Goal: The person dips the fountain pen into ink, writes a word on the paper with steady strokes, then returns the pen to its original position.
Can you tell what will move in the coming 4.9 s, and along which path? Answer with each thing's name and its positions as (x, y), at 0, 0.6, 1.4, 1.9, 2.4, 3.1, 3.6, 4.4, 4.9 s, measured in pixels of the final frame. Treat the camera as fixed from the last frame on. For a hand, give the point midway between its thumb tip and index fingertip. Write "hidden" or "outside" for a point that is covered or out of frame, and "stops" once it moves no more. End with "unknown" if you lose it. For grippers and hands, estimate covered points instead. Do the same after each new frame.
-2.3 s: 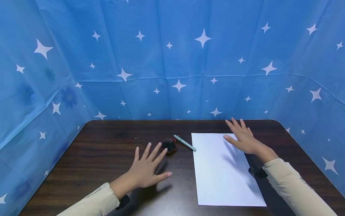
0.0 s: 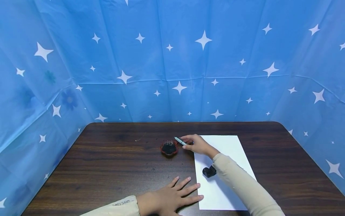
light teal fountain pen: (185, 145) (186, 144) (187, 143) (186, 142) (191, 135) (194, 133) (197, 136) stops
right hand: (177, 140) (179, 139) (179, 136) (179, 135) (183, 129) (183, 131) (185, 132) (183, 134) (182, 136)

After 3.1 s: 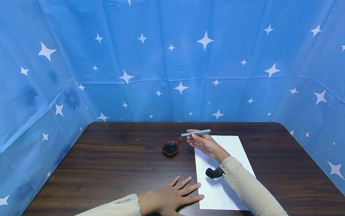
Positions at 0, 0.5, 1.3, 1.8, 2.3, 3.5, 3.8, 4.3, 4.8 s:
light teal fountain pen: (195, 133) (198, 136) (198, 136) (196, 137) (189, 138) (185, 139) (183, 140) stops
right hand: (184, 131) (186, 132) (184, 134) (183, 136) (177, 140) (174, 143) stops

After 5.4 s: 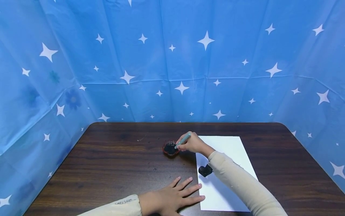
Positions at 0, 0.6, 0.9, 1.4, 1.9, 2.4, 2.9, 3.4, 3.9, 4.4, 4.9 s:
light teal fountain pen: (183, 140) (183, 141) (184, 141) (185, 139) (200, 135) (221, 134) (233, 140) (230, 143) (226, 146) stops
right hand: (173, 144) (173, 144) (173, 144) (174, 142) (186, 137) (204, 137) (215, 141) (213, 146) (211, 148) stops

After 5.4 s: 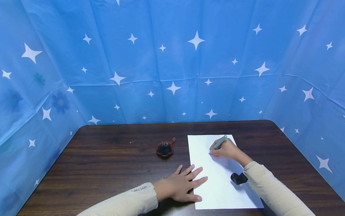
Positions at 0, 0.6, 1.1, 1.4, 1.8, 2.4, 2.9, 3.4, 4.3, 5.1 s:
light teal fountain pen: (218, 145) (223, 145) (226, 144) (229, 144) (231, 144) (232, 144) (225, 138) (221, 138) (222, 140) (223, 144)
right hand: (204, 148) (208, 148) (211, 148) (214, 148) (216, 148) (217, 148) (210, 142) (208, 142) (209, 144) (209, 146)

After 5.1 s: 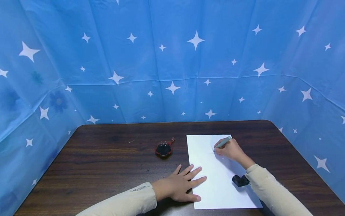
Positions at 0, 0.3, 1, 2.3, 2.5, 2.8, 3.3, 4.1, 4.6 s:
light teal fountain pen: (222, 144) (222, 145) (223, 148) (223, 157) (223, 158) (222, 159) (228, 148) (225, 149) (227, 151)
right hand: (208, 146) (208, 147) (209, 150) (208, 158) (208, 160) (206, 160) (211, 150) (210, 151) (212, 153)

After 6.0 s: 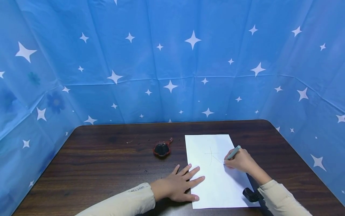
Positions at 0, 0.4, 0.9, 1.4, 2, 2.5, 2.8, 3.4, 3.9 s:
light teal fountain pen: (232, 155) (234, 155) (232, 152) (228, 145) (221, 143) (204, 146) (209, 146) (209, 145) (203, 143)
right hand: (218, 159) (220, 160) (216, 154) (209, 146) (205, 143) (204, 136) (202, 134) (198, 135) (192, 137)

